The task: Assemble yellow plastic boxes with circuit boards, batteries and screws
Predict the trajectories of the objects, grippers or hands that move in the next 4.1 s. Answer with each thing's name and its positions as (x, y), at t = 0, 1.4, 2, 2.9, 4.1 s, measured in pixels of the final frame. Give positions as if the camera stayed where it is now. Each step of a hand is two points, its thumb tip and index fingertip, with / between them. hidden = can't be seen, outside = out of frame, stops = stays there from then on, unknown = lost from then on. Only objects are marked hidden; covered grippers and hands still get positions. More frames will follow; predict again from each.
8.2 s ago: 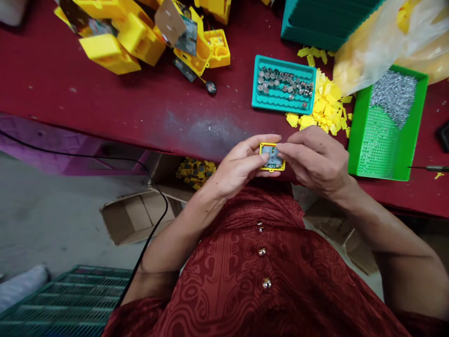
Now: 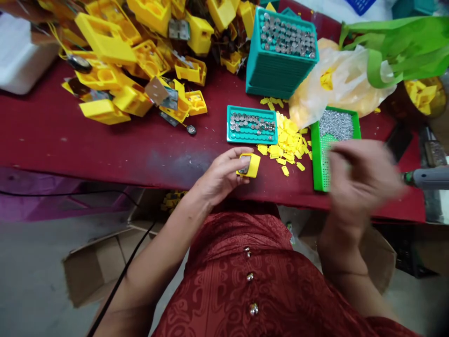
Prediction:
yellow plastic box with fitted circuit board: (249, 165) (235, 157) (235, 156) stops
left hand: (255, 163)/(251, 152) (235, 148)/(243, 149) (235, 148)/(242, 149) (234, 150)/(238, 146) (229, 151)/(236, 148)

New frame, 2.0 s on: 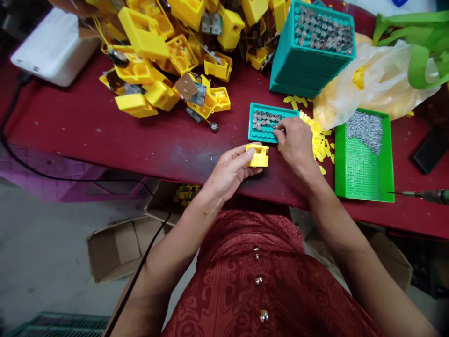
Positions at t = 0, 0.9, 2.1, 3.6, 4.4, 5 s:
yellow plastic box with fitted circuit board: (257, 155) (256, 155) (254, 157) (255, 159) (264, 166) (261, 164)
left hand: (259, 147)/(264, 148) (258, 149)/(260, 145) (252, 150)/(258, 147) (259, 159)/(258, 147) (272, 167)/(268, 158) (269, 164)/(265, 156)
right hand: (275, 129)/(275, 132) (271, 140)/(268, 139) (267, 126)/(263, 128) (254, 156)/(268, 154) (272, 163)/(272, 166) (288, 157)/(286, 157)

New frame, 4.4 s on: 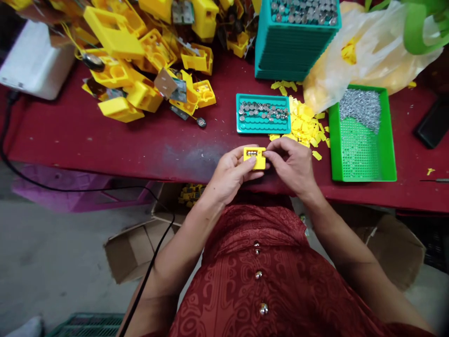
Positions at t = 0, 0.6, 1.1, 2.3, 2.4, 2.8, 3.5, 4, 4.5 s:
yellow plastic box with fitted circuit board: (255, 157) (251, 155) (252, 155) (255, 160) (258, 161) (263, 168) (314, 182) (326, 170) (298, 167)
grey electric screwdriver: (442, 181) (442, 181) (442, 181) (442, 181) (442, 181) (442, 181) outside outside outside
small yellow battery cover: hidden (285, 149) (273, 147) (256, 155) (258, 156) (263, 162) hidden hidden (300, 163)
left hand: (261, 157)/(258, 149) (259, 155)/(255, 147) (259, 157)/(252, 140) (257, 154)/(259, 146) (260, 158)/(261, 148) (272, 173)/(270, 154) (308, 188)/(327, 180) (316, 171)/(333, 172) (311, 168)/(298, 156)
right hand: (263, 153)/(264, 157) (281, 146)/(279, 147) (276, 144)/(274, 146) (264, 150)/(265, 145) (263, 155)/(262, 149) (265, 164)/(266, 159) (393, 152)/(404, 122) outside (445, 128)/(425, 132)

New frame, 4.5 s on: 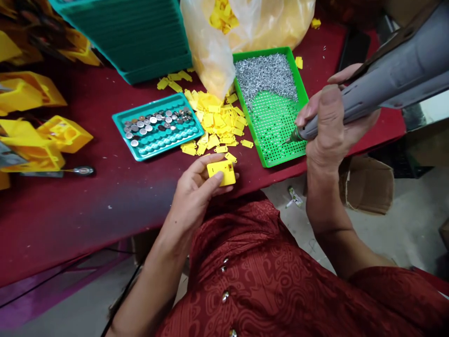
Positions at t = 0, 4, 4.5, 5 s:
yellow plastic box with fitted circuit board: (222, 173) (194, 223) hidden hidden
left hand: (231, 171)/(223, 158) (194, 220)/(207, 213) outside (55, 185)/(24, 156)

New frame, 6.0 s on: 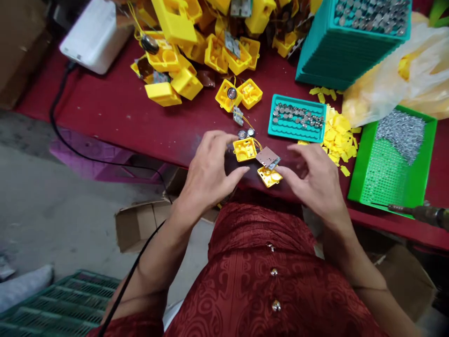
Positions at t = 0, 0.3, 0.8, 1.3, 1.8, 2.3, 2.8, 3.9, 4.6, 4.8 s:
open yellow plastic box: (244, 149) (245, 147) (226, 138) (228, 120) (226, 110) (209, 110) stops
yellow box with wired brown board: (269, 175) (263, 167) (250, 151) (249, 145) (250, 148) (235, 153) (210, 135) (194, 130) stops
yellow box with dangling grey circuit board: (228, 95) (228, 95) (228, 95) (228, 95) (228, 95) (228, 95) (237, 99) (257, 148) (241, 153) (241, 151)
open yellow plastic box: (250, 93) (250, 93) (250, 93) (250, 93) (250, 93) (250, 93) (251, 90) (259, 110) stops
left hand: (243, 168)/(240, 144) (243, 157)/(248, 133) (234, 148)/(233, 120) (240, 135)/(238, 103) (226, 124)/(236, 97) (236, 160)/(222, 148) (213, 143)/(206, 131) (258, 157)/(257, 137) (248, 160)/(243, 137) (254, 160)/(248, 137)
right hand: (270, 167)/(280, 152) (262, 155)/(262, 143) (247, 118)/(259, 132) (265, 136)/(265, 134) (266, 129)/(255, 130) (247, 122)/(247, 125) (264, 103)/(267, 107) (271, 159)/(275, 166) (271, 149)/(269, 145) (267, 181)/(270, 170)

